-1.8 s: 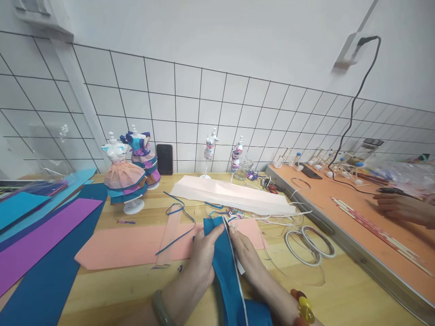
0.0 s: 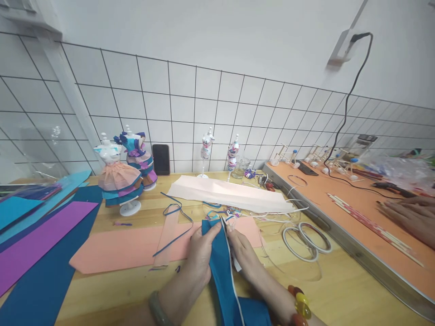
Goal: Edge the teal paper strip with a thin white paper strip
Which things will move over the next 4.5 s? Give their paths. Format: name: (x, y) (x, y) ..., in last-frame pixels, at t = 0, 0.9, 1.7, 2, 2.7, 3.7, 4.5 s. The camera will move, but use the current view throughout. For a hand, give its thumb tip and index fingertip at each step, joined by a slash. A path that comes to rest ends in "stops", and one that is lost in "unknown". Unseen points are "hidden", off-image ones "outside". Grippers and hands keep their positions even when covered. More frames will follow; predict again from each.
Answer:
teal paper strip with white edge: (224, 273) (223, 274) (223, 274) (222, 274) (222, 286) (230, 283) (209, 275)
small thread snips: (225, 224) (224, 225) (225, 224) (224, 224) (236, 227) (254, 211) (244, 224)
left hand: (225, 222)/(224, 218) (224, 223)/(221, 216) (223, 223)/(221, 216) (223, 222)/(220, 214) (231, 227)/(225, 220) (246, 241)/(240, 237) (220, 209)/(215, 202)
right hand: (227, 225)/(222, 240) (227, 224)/(223, 240) (226, 224)/(226, 243) (227, 224)/(227, 244) (238, 215)/(241, 239) (247, 208)/(249, 224) (249, 207)/(236, 212)

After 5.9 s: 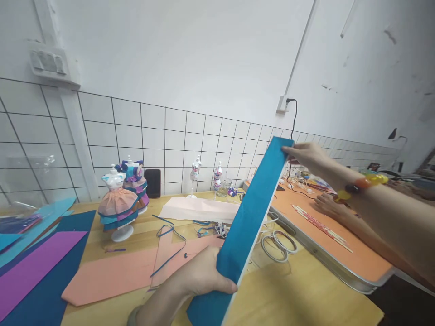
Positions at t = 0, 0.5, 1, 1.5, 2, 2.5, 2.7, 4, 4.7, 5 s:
teal paper strip with white edge: (250, 217) (227, 274) (229, 294) (244, 290) (220, 238) (190, 284) (186, 291) (191, 276) stops
left hand: (240, 297)/(245, 265) outside/(181, 314) (130, 324)/(136, 317) (167, 250)/(175, 238) (221, 282)/(218, 273) outside (108, 323)/(114, 316) (167, 264)/(173, 259) (147, 284)/(150, 272) (153, 285)/(161, 267)
right hand: (281, 149)/(283, 155) (281, 231)/(291, 239) (313, 283)/(312, 269) (189, 273)/(190, 266) (226, 165)/(226, 169) (250, 241)/(250, 239) (250, 258)/(249, 252) (240, 245)/(235, 245) (249, 246)/(245, 241) (248, 244)/(245, 239)

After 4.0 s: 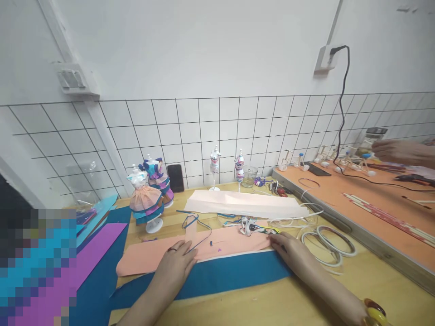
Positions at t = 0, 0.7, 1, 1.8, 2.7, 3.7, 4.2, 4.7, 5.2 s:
teal paper strip with white edge: (217, 274) (216, 276) (219, 276) (217, 275) (215, 278) (195, 296) (198, 287) stops
folded cream paper sheet: (243, 204) (243, 204) (243, 204) (243, 204) (241, 203) (231, 199) (228, 310) outside outside
left hand: (194, 258)/(199, 253) (176, 276)/(180, 264) (182, 278)/(188, 261) outside/(223, 297) (209, 310)/(225, 299) outside/(216, 278) unknown
right hand: (273, 242)/(267, 241) (284, 245)/(279, 238) (283, 243)/(278, 236) (255, 308)/(245, 300) (264, 210)/(263, 205) (250, 192)/(247, 191) outside/(281, 315) unknown

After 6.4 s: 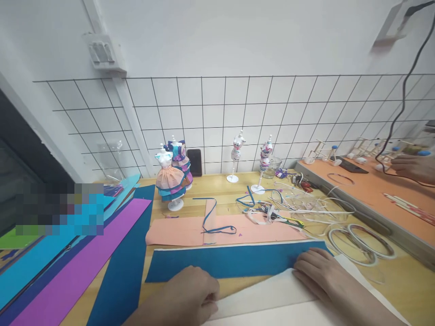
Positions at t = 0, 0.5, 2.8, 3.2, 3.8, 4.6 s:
folded cream paper sheet: (272, 305) (263, 298) (287, 304) (288, 308) (268, 304) (269, 305)
left hand: (211, 308)/(209, 315) (215, 271)/(212, 285) (221, 276)/(230, 274) (225, 282)/(229, 282) (222, 287)/(227, 287) (221, 288)/(231, 281)

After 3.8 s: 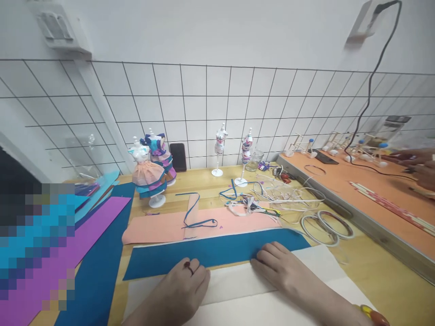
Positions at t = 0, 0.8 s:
right hand: (264, 268)/(252, 267) (269, 270)/(263, 275)

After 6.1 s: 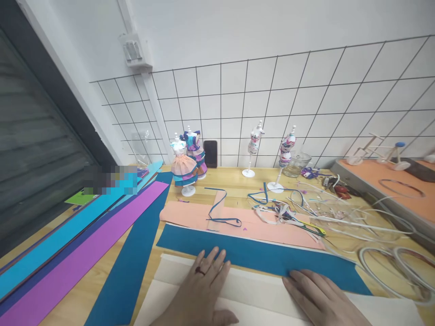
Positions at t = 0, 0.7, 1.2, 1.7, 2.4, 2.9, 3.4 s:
folded cream paper sheet: (255, 303) (236, 296) (246, 300) (269, 305) (247, 301) (256, 303) (258, 301)
left hand: (232, 323)/(232, 265) (187, 296)/(193, 254) (191, 288)/(193, 251) outside/(263, 275) (200, 299)/(199, 257) (192, 296)/(193, 256) (191, 294)/(192, 255)

